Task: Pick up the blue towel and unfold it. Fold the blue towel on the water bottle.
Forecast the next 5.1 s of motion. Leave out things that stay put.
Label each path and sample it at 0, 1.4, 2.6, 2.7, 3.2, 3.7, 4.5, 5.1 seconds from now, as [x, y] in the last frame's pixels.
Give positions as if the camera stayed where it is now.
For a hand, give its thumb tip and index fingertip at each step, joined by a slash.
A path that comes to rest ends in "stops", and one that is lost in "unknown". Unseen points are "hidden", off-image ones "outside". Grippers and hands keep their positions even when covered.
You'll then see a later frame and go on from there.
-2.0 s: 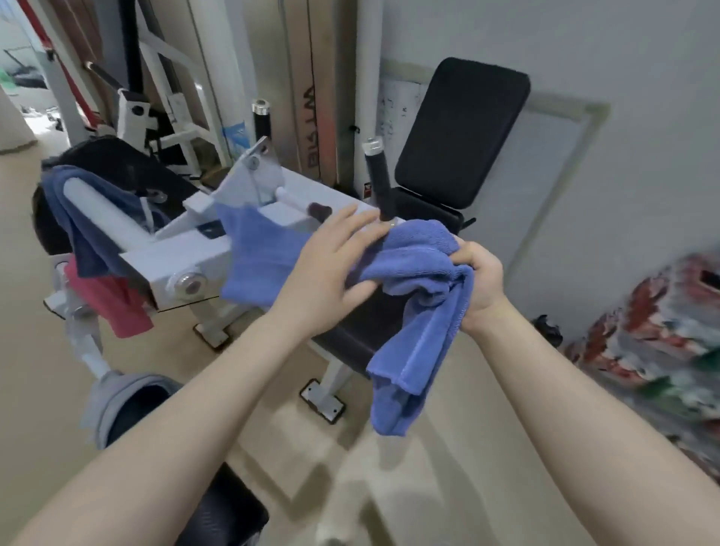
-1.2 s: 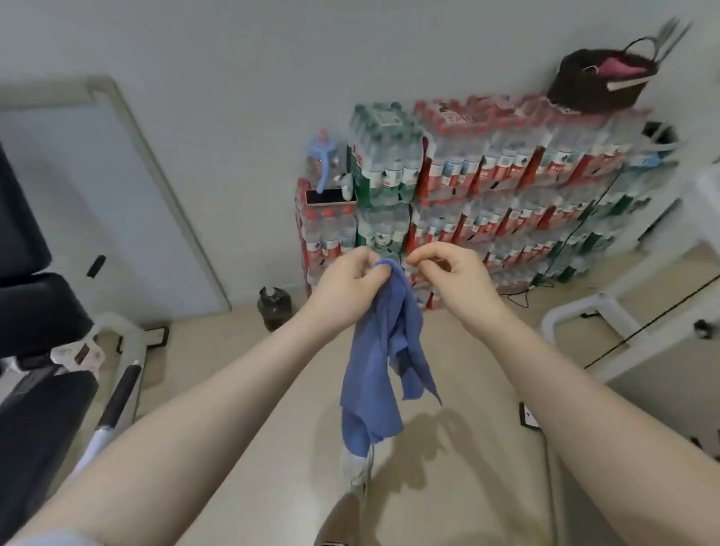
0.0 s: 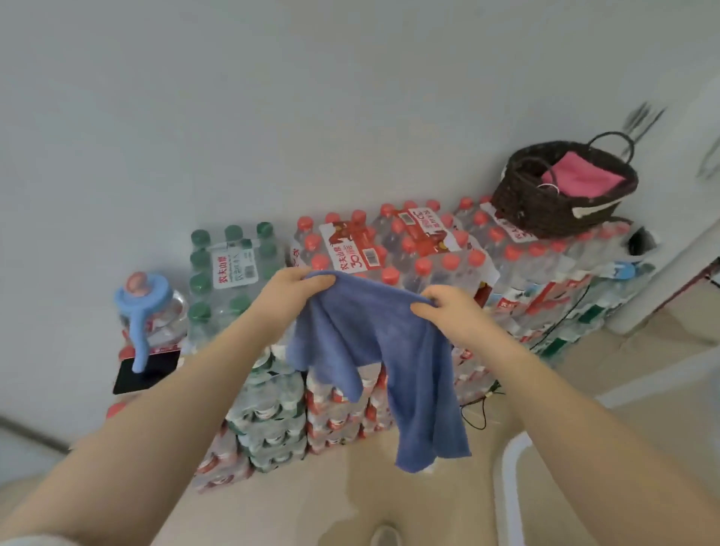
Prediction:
blue towel: [388, 343] [346, 288] [348, 284] [347, 284] [346, 279] [346, 282] [351, 260] [349, 254]
left hand: [335, 277]/[329, 292] [355, 230]/[342, 215] [273, 221]/[265, 218] [267, 235]/[249, 234] [337, 215]/[334, 223] [355, 222]/[333, 223] [295, 276]/[264, 261] [220, 320]/[222, 335]
right hand: [413, 305]/[426, 318] [444, 236]/[456, 228] [329, 215]/[322, 215] [324, 215]/[324, 214] [339, 209]/[345, 209] [430, 210]/[433, 211] [384, 254]/[384, 234] [331, 299]/[329, 278]

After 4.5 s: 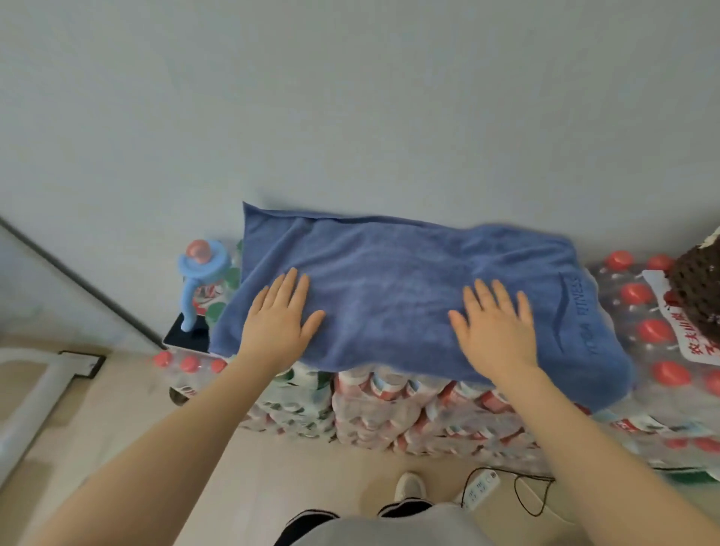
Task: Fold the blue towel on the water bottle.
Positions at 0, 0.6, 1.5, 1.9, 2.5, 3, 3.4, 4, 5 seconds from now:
blue towel: [411, 298] [397, 301] [498, 305] [469, 288] [462, 293] [460, 289] [499, 290] [442, 272] [458, 311]
left hand: [320, 312]/[305, 273] [234, 330]/[233, 345] [503, 338]/[508, 337] [470, 330]/[479, 329] [489, 318]/[494, 319] [493, 305]/[497, 303] [466, 186]/[486, 185] [279, 113]/[280, 119] [372, 201]/[373, 206]
right hand: [451, 311]/[466, 280] [355, 353]/[366, 322] [627, 363]/[633, 382] [483, 305]/[468, 292] [507, 310]/[486, 299] [516, 310]/[509, 274] [569, 296]/[557, 259] outside [577, 227]/[567, 227]

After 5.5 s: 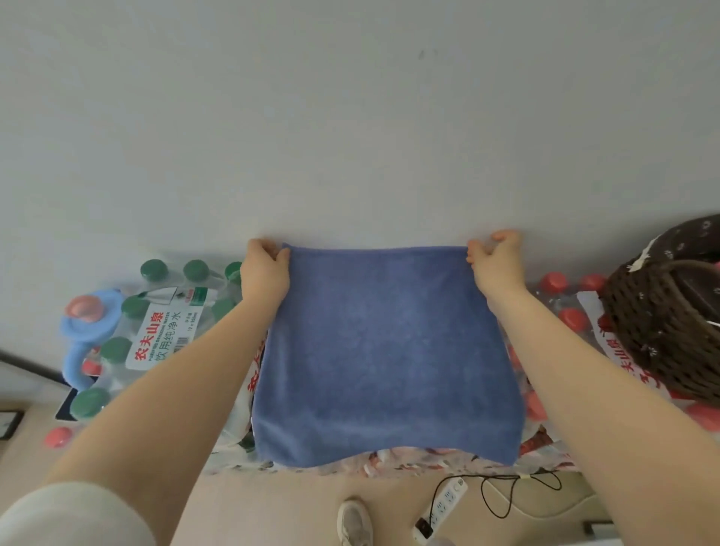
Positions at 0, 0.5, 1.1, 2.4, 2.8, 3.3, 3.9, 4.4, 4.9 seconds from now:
blue towel: [388, 351] [378, 360] [380, 373] [390, 384] [392, 378] [386, 382] [381, 393] [375, 397] [375, 400]
left hand: [278, 245]/[271, 245] [278, 371]/[276, 343] [285, 441]/[291, 429] [299, 444]/[310, 420] [309, 426]/[291, 409] [283, 439]/[297, 449] [261, 453]/[292, 451] [275, 451]/[257, 467] [277, 446]/[275, 447]
right hand: [474, 240]/[484, 235] [414, 377]/[420, 334] [481, 459]/[485, 443] [399, 386]/[394, 402] [381, 395]/[369, 403] [306, 472]/[285, 463] [321, 491]/[317, 452] [347, 461]/[345, 443] [366, 465]/[383, 448]

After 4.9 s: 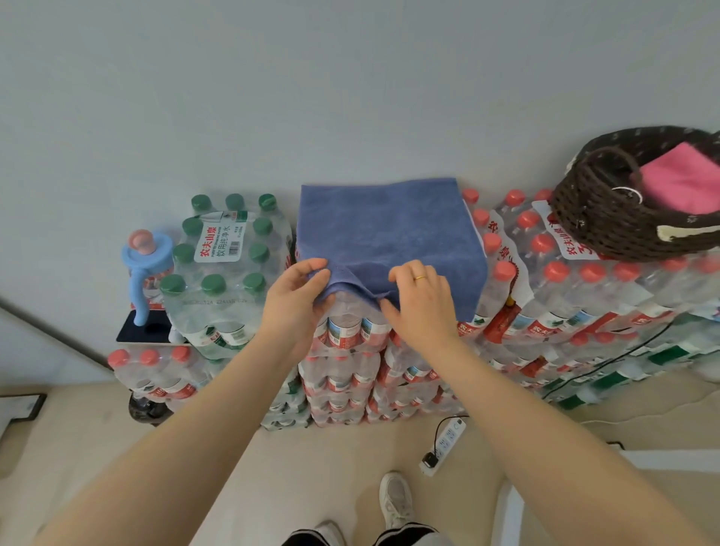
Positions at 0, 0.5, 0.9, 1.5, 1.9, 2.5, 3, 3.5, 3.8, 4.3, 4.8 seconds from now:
blue towel: [389, 242] [371, 251] [370, 242] [386, 172] [391, 68] [382, 258] [382, 240] [386, 232] stops
left hand: [325, 271]/[326, 263] [278, 273]/[275, 255] [271, 263]/[276, 255] [278, 92]/[269, 63] [262, 32]/[265, 5] [290, 321]/[295, 297] [294, 235]/[296, 237] [300, 196]/[299, 216] [306, 191]/[299, 211] [375, 200]/[370, 195] [399, 208]/[373, 184]
right hand: [384, 305]/[396, 287] [463, 288]/[465, 286] [501, 288]/[504, 281] [542, 94]/[544, 80] [584, 39]/[591, 17] [517, 299]/[519, 289] [502, 216]/[493, 222] [467, 188]/[465, 198] [464, 184]/[467, 191] [380, 207]/[375, 177] [447, 215]/[464, 221]

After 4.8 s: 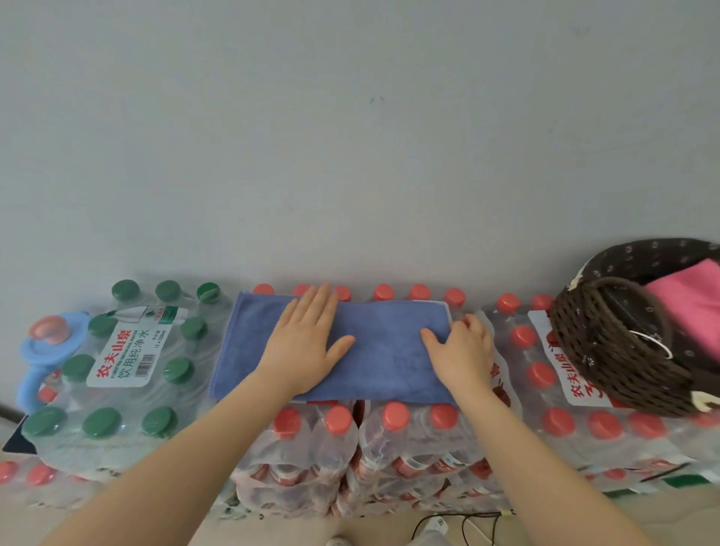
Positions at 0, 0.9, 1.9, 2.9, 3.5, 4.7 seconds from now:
blue towel: [343, 347] [401, 339] [381, 344] [377, 340] [397, 332] [420, 351]
left hand: [357, 337]/[334, 286] [473, 361]/[466, 310] [358, 299]/[359, 280] [352, 313]/[344, 303] [381, 302]/[372, 253] [439, 323]/[427, 315]
right hand: [424, 328]/[446, 331] [461, 317]/[460, 306] [384, 339]/[387, 296] [363, 325]/[381, 289] [394, 329]/[390, 326] [447, 350]/[449, 341]

